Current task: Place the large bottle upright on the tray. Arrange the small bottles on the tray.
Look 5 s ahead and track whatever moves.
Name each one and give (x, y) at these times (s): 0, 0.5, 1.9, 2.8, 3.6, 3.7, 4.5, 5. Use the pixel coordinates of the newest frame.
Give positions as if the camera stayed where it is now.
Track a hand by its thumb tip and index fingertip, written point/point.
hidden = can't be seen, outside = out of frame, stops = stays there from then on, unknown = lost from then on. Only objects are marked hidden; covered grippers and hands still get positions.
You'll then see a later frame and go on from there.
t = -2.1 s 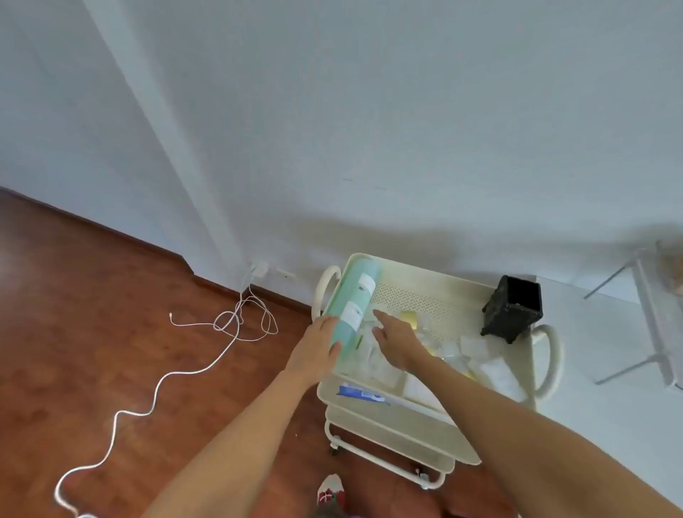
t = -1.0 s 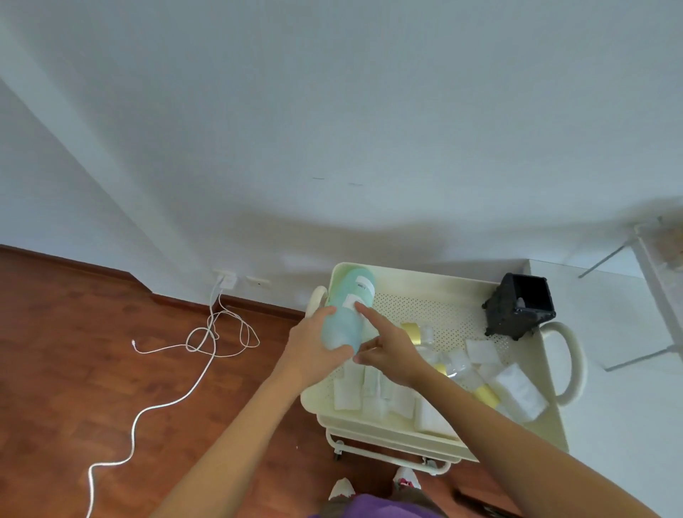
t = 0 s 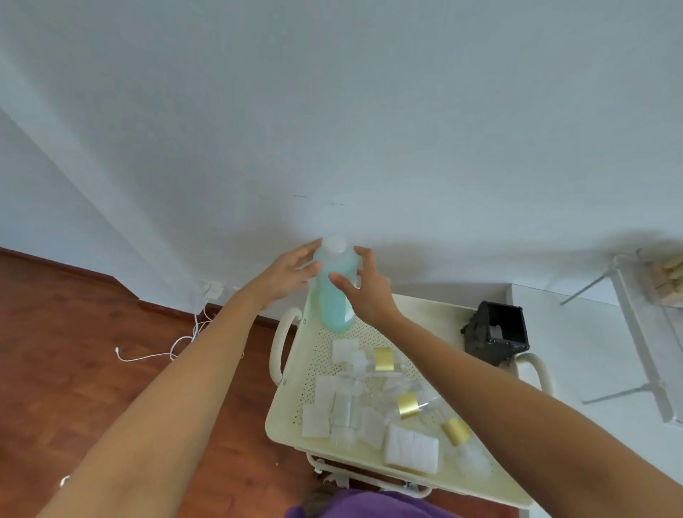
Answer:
small gold-collared bottle: (379, 360) (379, 360) (383, 315) hidden (372, 304) stops
small gold-collared bottle: (406, 406) (406, 406) (422, 342) (397, 318) (398, 312) stops
small clear bottle: (346, 412) (346, 412) (346, 412) (346, 412) (346, 422) (351, 421) (419, 319) (428, 317)
small gold-collared bottle: (460, 437) (460, 437) (460, 437) (460, 437) (454, 429) (455, 429) (457, 418) (469, 357)
left hand: (323, 264)/(325, 240) (330, 301)/(323, 287) (373, 315)/(383, 294) (364, 328)/(382, 297) (334, 417)/(363, 424) (329, 423)/(363, 422) (433, 338)/(422, 308) (431, 330)/(431, 301)
right hand: (330, 272)/(352, 253) (401, 333)/(394, 327) (422, 346)/(426, 322) (401, 331)/(412, 299) (458, 458)/(467, 438) (454, 458)/(467, 437) (463, 459)/(472, 431) (468, 366)/(483, 342)

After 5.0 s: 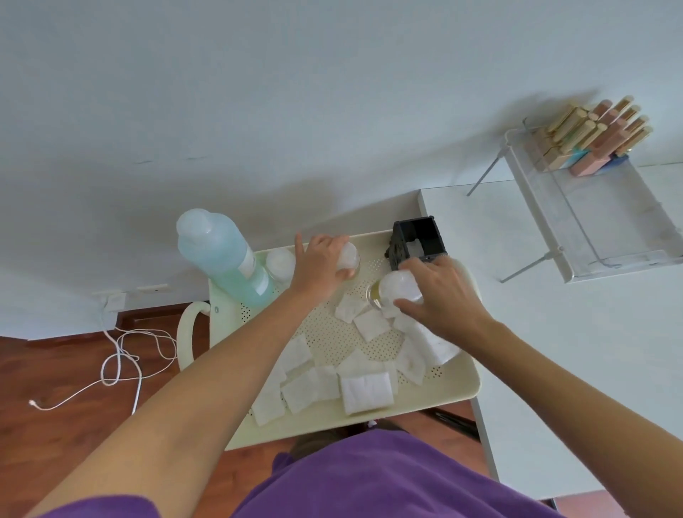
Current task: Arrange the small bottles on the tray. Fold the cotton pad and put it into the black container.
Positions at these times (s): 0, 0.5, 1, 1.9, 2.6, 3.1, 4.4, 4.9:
small gold-collared bottle: (393, 290) (374, 260) (380, 256) stops
stack of white cotton pads: (366, 392) (366, 392) (368, 394) (298, 304) (294, 301) stops
stack of white cotton pads: (435, 344) (435, 344) (429, 345) (344, 298) (317, 298) (323, 293) stops
white cotton pad: (275, 321) (275, 321) (275, 321) hidden hidden hidden (295, 356) (300, 353)
white cotton pad: (350, 308) (350, 308) (350, 308) (350, 308) (350, 308) (350, 308) (372, 325) (371, 326)
left hand: (353, 270)/(345, 239) (350, 316)/(347, 291) (357, 397)/(350, 379) (304, 322)/(293, 284) (289, 318)/(294, 281) (262, 327)/(272, 296) (294, 351)/(291, 348) (295, 346)/(293, 338)
right hand: (395, 298)/(403, 268) (392, 262)/(386, 253) (417, 336)/(426, 311) (352, 315)/(350, 272) (325, 314)/(320, 283) (380, 303)/(361, 281) (373, 319)/(373, 318) (372, 333)/(372, 311)

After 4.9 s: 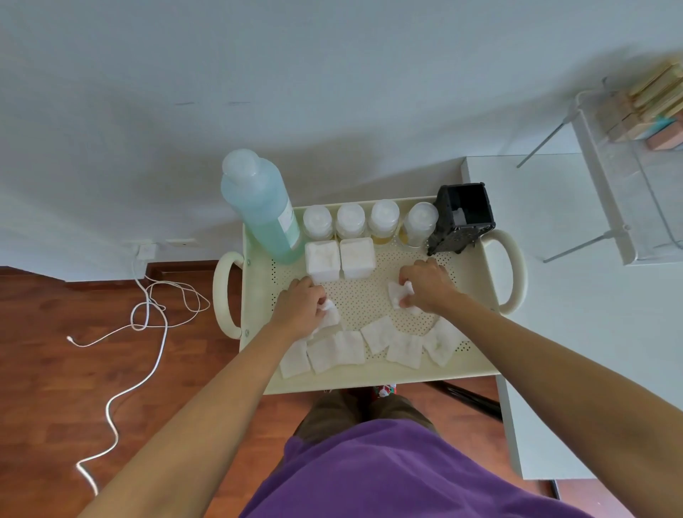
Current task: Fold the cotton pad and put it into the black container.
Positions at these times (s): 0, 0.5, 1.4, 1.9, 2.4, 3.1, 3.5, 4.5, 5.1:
white cotton pad: (328, 314) (352, 273) (479, 206) (458, 209) (469, 210) (469, 210) (469, 210) hidden hidden
white cotton pad: (401, 294) (424, 270) (502, 199) (462, 207) (471, 210) (471, 210) (471, 210) hidden hidden
white cotton pad: (433, 279) (433, 279) (433, 279) (433, 279) (433, 279) (427, 272) (453, 219) (464, 203) (461, 208)
white cotton pad: (447, 300) (447, 300) (447, 300) (447, 300) (447, 300) (440, 295) (468, 268) (461, 202) (460, 209)
white cotton pad: (379, 334) (379, 334) (379, 334) (379, 334) (379, 334) (379, 334) (379, 334) (379, 334) (398, 332)
left hand: (323, 306)/(322, 299) (345, 268)/(337, 261) (461, 199)/(465, 202) (414, 230)/(425, 221) (427, 275)/(422, 259) (414, 277)/(411, 268) (435, 223)/(438, 211) (427, 211)/(439, 204) (415, 345)/(416, 325)
right hand: (401, 301)/(403, 279) (411, 267)/(423, 263) (525, 207)/(514, 203) (473, 205)/(459, 211) (473, 266)/(461, 259) (457, 295)/(453, 281) (488, 272)/(485, 263) (485, 202)/(475, 190) (476, 227)/(466, 222)

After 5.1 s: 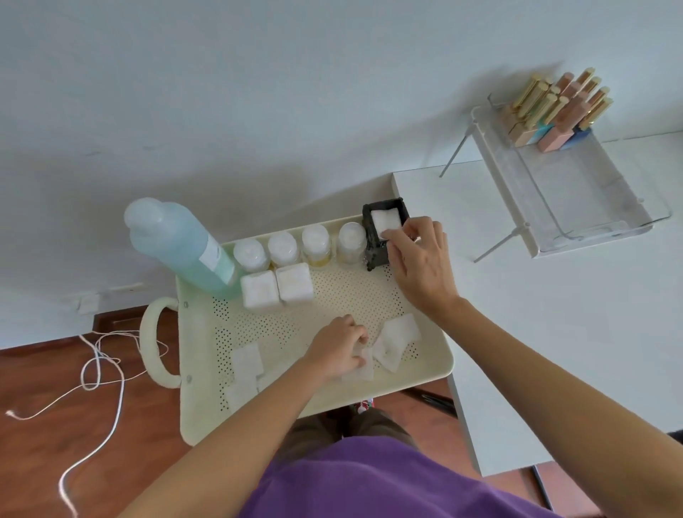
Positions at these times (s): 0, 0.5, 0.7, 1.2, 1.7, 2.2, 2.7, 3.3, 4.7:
white cotton pad: (347, 349) (361, 345) (353, 331) (344, 304) (344, 304) (348, 303) (351, 302) (396, 213) (383, 224)
white cotton pad: (361, 365) (361, 345) (351, 329) (345, 256) (334, 303) (353, 305) (351, 298) (397, 211) (383, 224)
white cotton pad: (388, 350) (386, 346) (381, 332) (379, 261) (378, 328) (374, 328) (379, 319) (435, 237) (386, 224)
white cotton pad: (402, 330) (389, 336) (386, 323) (403, 274) (408, 290) (375, 324) (381, 315) (436, 236) (386, 224)
left hand: (364, 359)/(363, 339) (360, 346)/(359, 341) (350, 327)/(347, 319) (337, 256)/(337, 256) (325, 291)/(335, 295) (340, 297)/(359, 283) (348, 302)/(349, 293) (381, 204)/(393, 196) (375, 224)/(377, 213)
right hand: (397, 239)/(389, 235) (410, 325)/(395, 317) (405, 314)/(398, 314) (412, 265)/(420, 277) (420, 281)/(427, 295) (383, 326)/(389, 314) (388, 325)/(394, 322) (455, 237)/(450, 228) (398, 213)/(388, 209)

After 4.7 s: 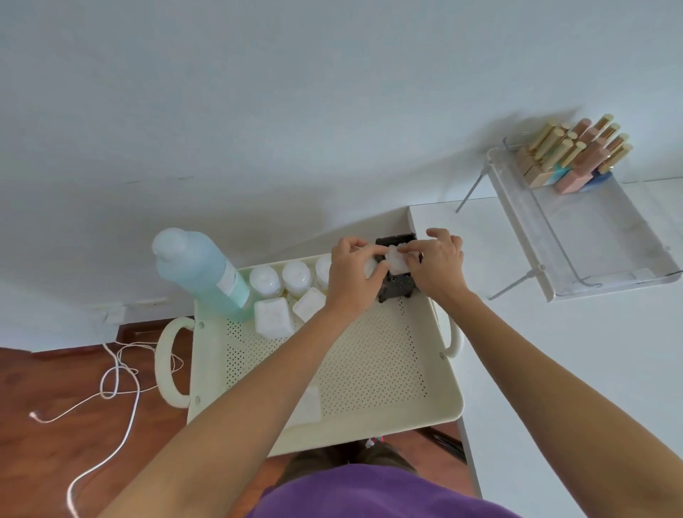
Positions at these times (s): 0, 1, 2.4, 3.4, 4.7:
overlapping white cotton pads: (306, 406) (287, 409) (329, 379) (438, 248) (407, 257)
white cotton pad: hidden (256, 385) (265, 410) (405, 256) (401, 256)
white cotton pad: (248, 425) (248, 425) (268, 414) (405, 256) (401, 256)
left hand: (385, 261)/(388, 250) (258, 377)/(258, 370) (261, 406)/(264, 392) (401, 251)/(404, 248) (391, 257)/(393, 261)
right hand: (410, 250)/(400, 246) (321, 392)/(317, 389) (343, 379)/(346, 372) (447, 260)/(444, 251) (418, 254)/(407, 248)

